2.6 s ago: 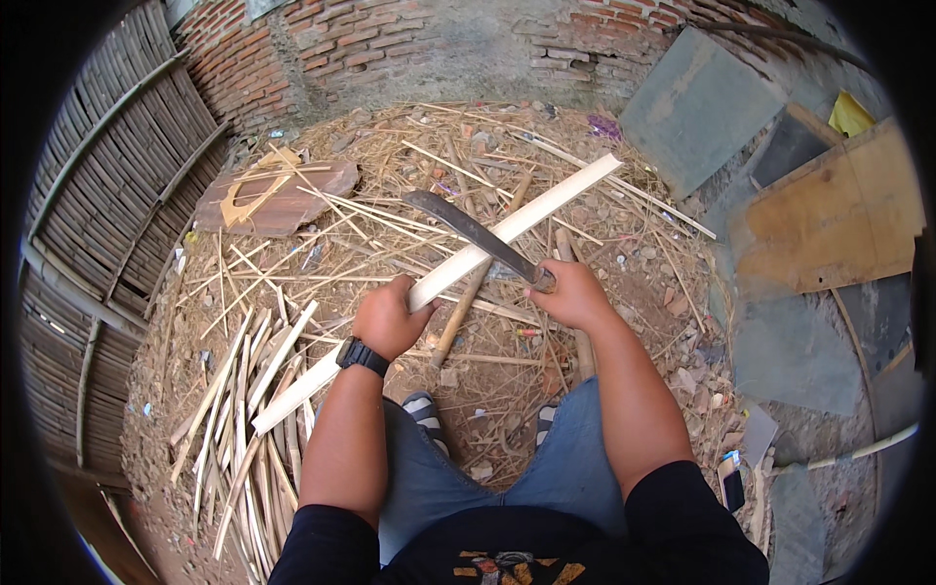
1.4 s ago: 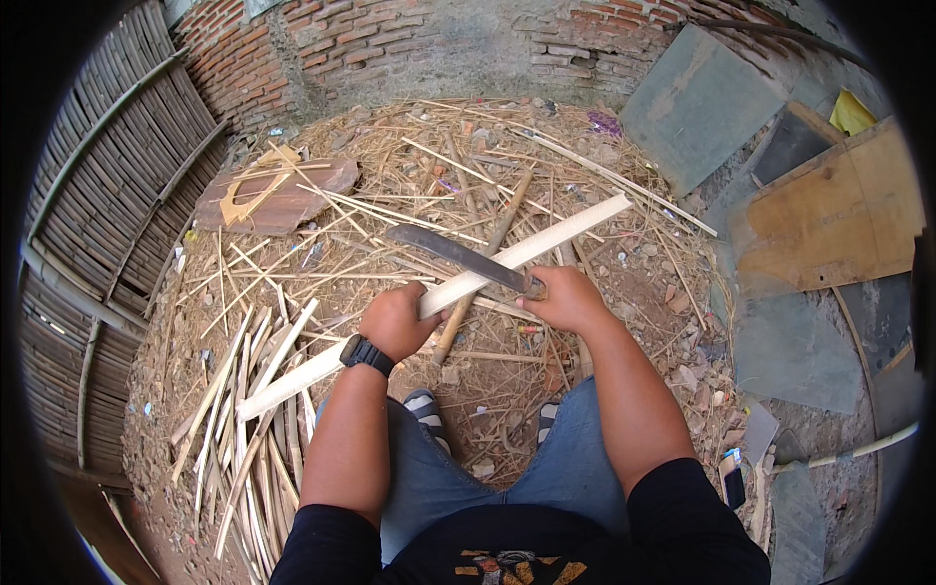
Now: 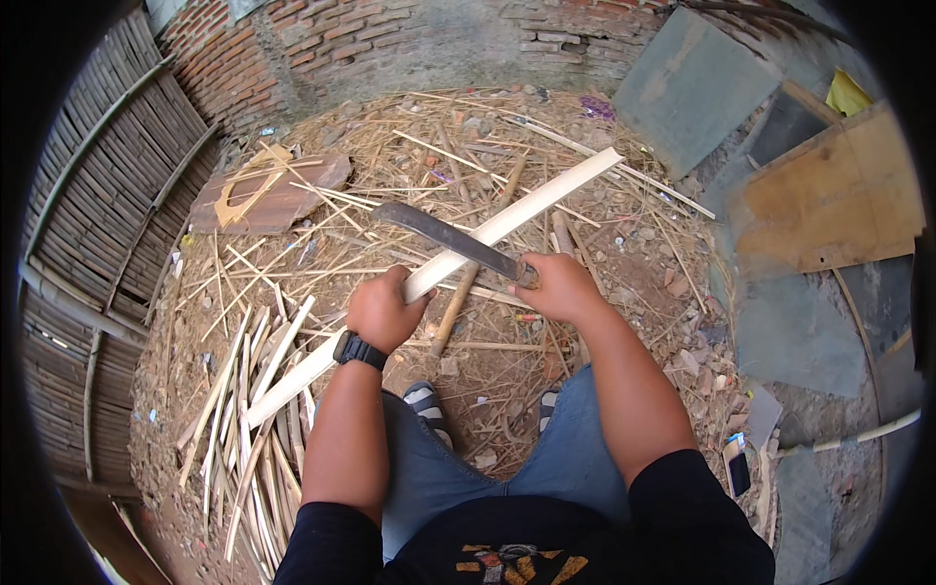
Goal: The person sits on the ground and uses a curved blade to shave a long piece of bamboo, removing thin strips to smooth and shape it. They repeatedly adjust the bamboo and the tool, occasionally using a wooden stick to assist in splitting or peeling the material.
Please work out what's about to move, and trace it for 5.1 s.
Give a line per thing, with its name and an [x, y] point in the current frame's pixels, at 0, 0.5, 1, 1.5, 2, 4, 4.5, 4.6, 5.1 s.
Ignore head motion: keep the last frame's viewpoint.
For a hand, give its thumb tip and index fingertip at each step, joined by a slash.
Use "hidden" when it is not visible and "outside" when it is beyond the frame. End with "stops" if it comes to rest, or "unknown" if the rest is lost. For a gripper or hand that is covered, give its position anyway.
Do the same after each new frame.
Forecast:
flat pale bamboo slat: [436, 271] [435, 268] [433, 267] [434, 268] [433, 270] [435, 285] [435, 292] stops
curved machete with wooden handle: [465, 244] [481, 225] [493, 216] [480, 227] [478, 228] [458, 254] [456, 261] [454, 263] [449, 273]
left hand: [432, 293]/[404, 288] [431, 292]/[403, 286] [431, 292]/[404, 287] [432, 292]/[405, 288] [431, 294]/[404, 289] [440, 305]/[413, 294] [443, 311]/[416, 299] stops
right hand: [515, 292]/[524, 271] [524, 281]/[531, 260] [531, 273]/[540, 253] [525, 281]/[532, 260] [523, 282]/[534, 263] [508, 300]/[518, 280] [507, 303]/[512, 278] [506, 304]/[510, 276] [502, 310]/[507, 284]

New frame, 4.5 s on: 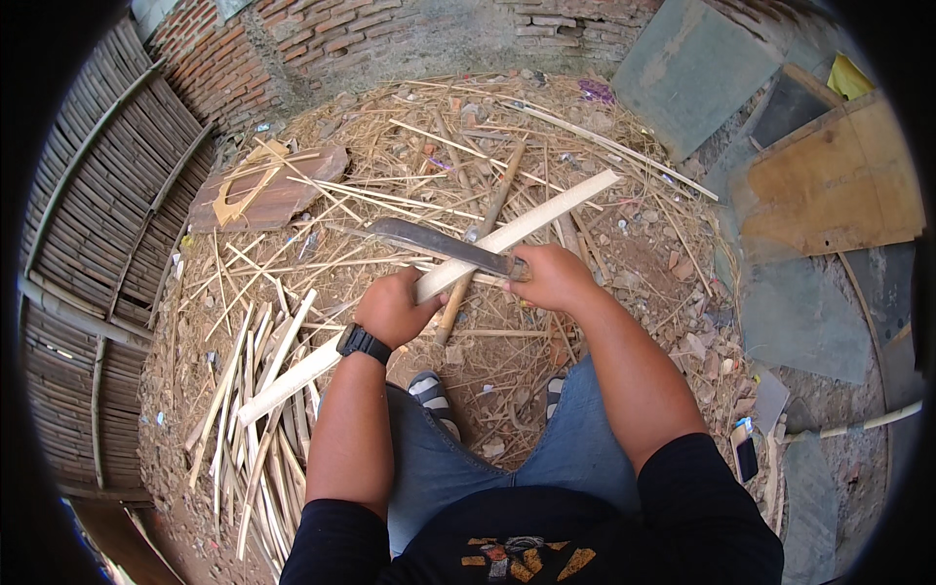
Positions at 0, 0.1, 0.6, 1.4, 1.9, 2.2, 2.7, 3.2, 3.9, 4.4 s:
flat pale bamboo slat: [436, 281] [436, 281] [434, 287] [435, 286] [435, 286] [436, 287] [436, 287] [418, 262] [412, 249] [418, 248]
curved machete with wooden handle: [456, 249] [454, 251] [449, 261] [450, 262] [450, 262] [450, 262] [451, 263] [473, 225] [458, 222] [482, 199]
left hand: [444, 300]/[417, 288] [446, 301]/[418, 288] [447, 304]/[420, 291] [446, 304]/[420, 290] [447, 305]/[421, 288] [446, 305]/[420, 288] [447, 304]/[421, 287] [425, 283]/[395, 273] [412, 271]/[385, 278] [419, 272]/[387, 277]
right hand: [510, 289]/[514, 264] [508, 290]/[511, 262] [505, 297]/[509, 270] [504, 297]/[508, 269] [504, 298]/[507, 270] [502, 298]/[507, 271] [507, 297]/[511, 271] [524, 270]/[533, 248] [514, 271]/[518, 248] [528, 262]/[532, 238]

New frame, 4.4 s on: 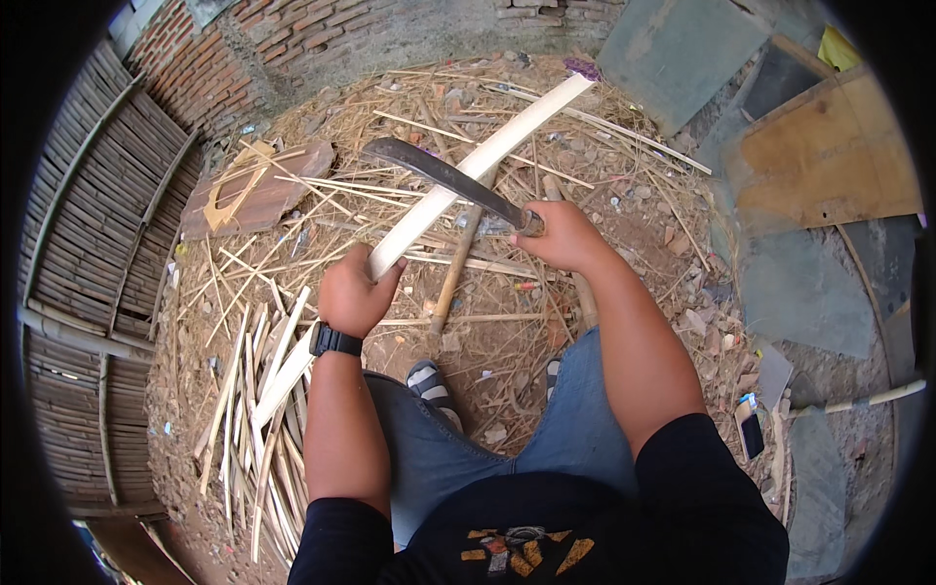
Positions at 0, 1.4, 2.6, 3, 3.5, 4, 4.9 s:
flat pale bamboo slat: [401, 238] [405, 244] [382, 231] [391, 235] [394, 239] [393, 245] [387, 232]
curved machete with wooden handle: [462, 184] [439, 216] [514, 141] [450, 210] [455, 198] [436, 232] [479, 153]
left hand: [403, 263]/[372, 270] [393, 276]/[371, 277] [369, 266]/[345, 259] [376, 269]/[349, 260] [387, 269]/[359, 266] [390, 272]/[366, 275] [377, 269]/[352, 269]
right hand: [513, 244]/[517, 220] [493, 267]/[502, 240] [533, 218]/[552, 201] [512, 259]/[518, 229] [511, 251]/[523, 224] [501, 273]/[511, 240] [529, 220]/[543, 202]

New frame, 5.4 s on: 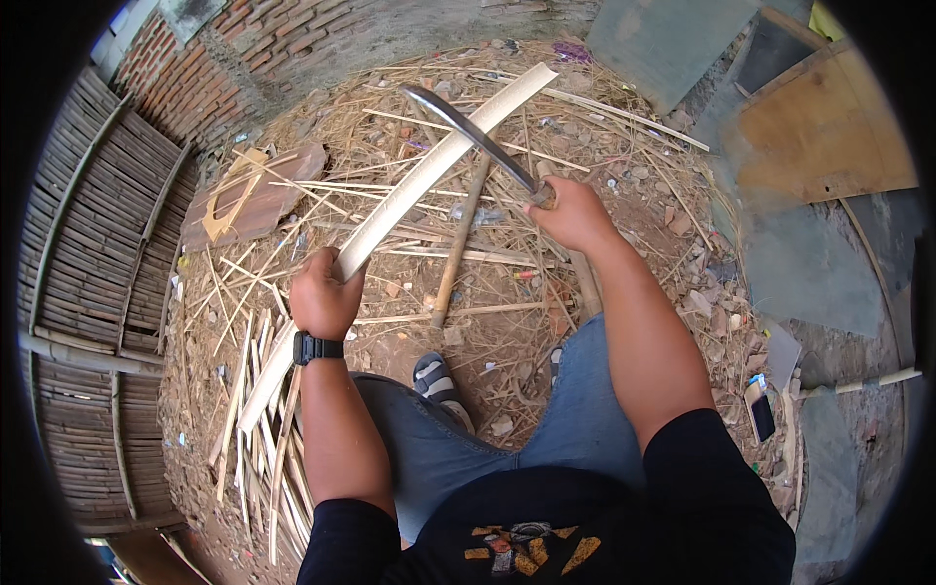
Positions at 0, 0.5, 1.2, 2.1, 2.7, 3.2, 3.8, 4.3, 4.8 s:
flat pale bamboo slat: [373, 231] [380, 248] [355, 153] [376, 185] [408, 175] stops
curved machete with wooden handle: [484, 142] [562, 108] [593, 61] [524, 83] outside [343, 9] outside outside outside
left hand: [363, 265]/[338, 259] [381, 276]/[347, 276] [364, 195]/[353, 211] [399, 213]/[391, 211] [417, 214]/[409, 204] [419, 213]/[411, 209] [420, 208]/[415, 204] [419, 210]/[413, 202] [414, 214]/[409, 208]
right hand: [528, 209]/[536, 189] [550, 177]/[562, 181] [591, 165]/[621, 144] [549, 181]/[568, 161] [358, 55]/[426, 29] [369, 127]/[451, 60] [409, 62]/[489, 19] [377, 90]/[445, 45] [367, 103]/[424, 64]

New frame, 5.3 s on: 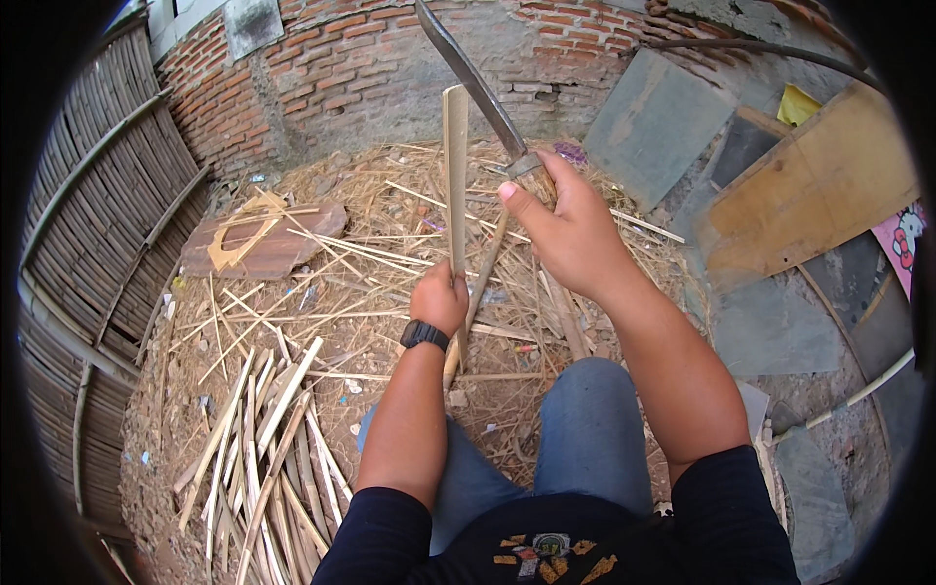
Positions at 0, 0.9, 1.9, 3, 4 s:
flat pale bamboo slat: [458, 243] [456, 246] [447, 238] [419, 236] [455, 242]
curved machete with wooden handle: [484, 99] [482, 98] [411, 121] [363, 135] [351, 115]
left hand: [460, 275]/[454, 271] [452, 271]/[428, 252] [422, 257]/[351, 213] [326, 248]/[311, 238] [301, 228]/[303, 259]
right hand: [502, 190]/[520, 166] [509, 183]/[522, 137] [416, 239]/[475, 160] [403, 232]/[420, 226] [594, 441]/[609, 434]

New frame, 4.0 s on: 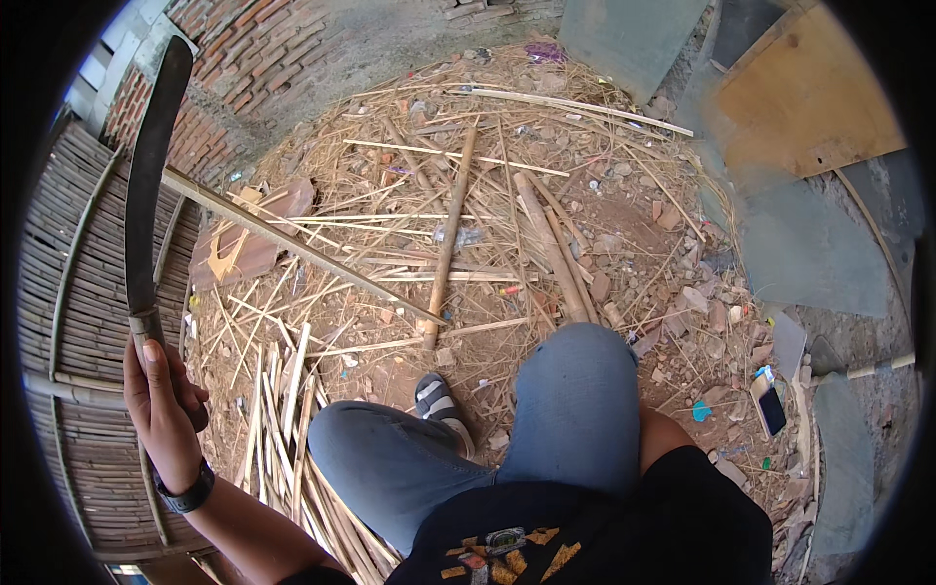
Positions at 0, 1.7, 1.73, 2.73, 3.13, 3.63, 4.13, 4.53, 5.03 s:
flat pale bamboo slat: [307, 252] [282, 282] [282, 281] [290, 275] [286, 279] [290, 278] [301, 275] [301, 266] [305, 262]
curved machete with wooden handle: [142, 212] [153, 177] [152, 175] [166, 167] [165, 170] [174, 175] [187, 161] [204, 170] [224, 188]
thick round bamboo pole: [563, 275] [705, 3] outside [501, 58] [698, 17] [512, 81] [513, 68] [532, 84] [508, 154]
left hand: [145, 341]/[166, 352] [150, 244]/[164, 263] [151, 242]/[164, 262] [160, 236]/[165, 250] [157, 242]/[166, 251] [166, 238]/[175, 259] [182, 236]/[186, 255] [194, 239]/[193, 260] [205, 244]/[206, 266]
right hand: [607, 381]/[625, 369] [774, 249]/[788, 172] [765, 245]/[780, 165] [677, 309]/[689, 219] [718, 291]/[737, 169] [658, 337]/[668, 246] [656, 334]/[679, 229] [636, 358]/[657, 263] [646, 361]/[653, 286]

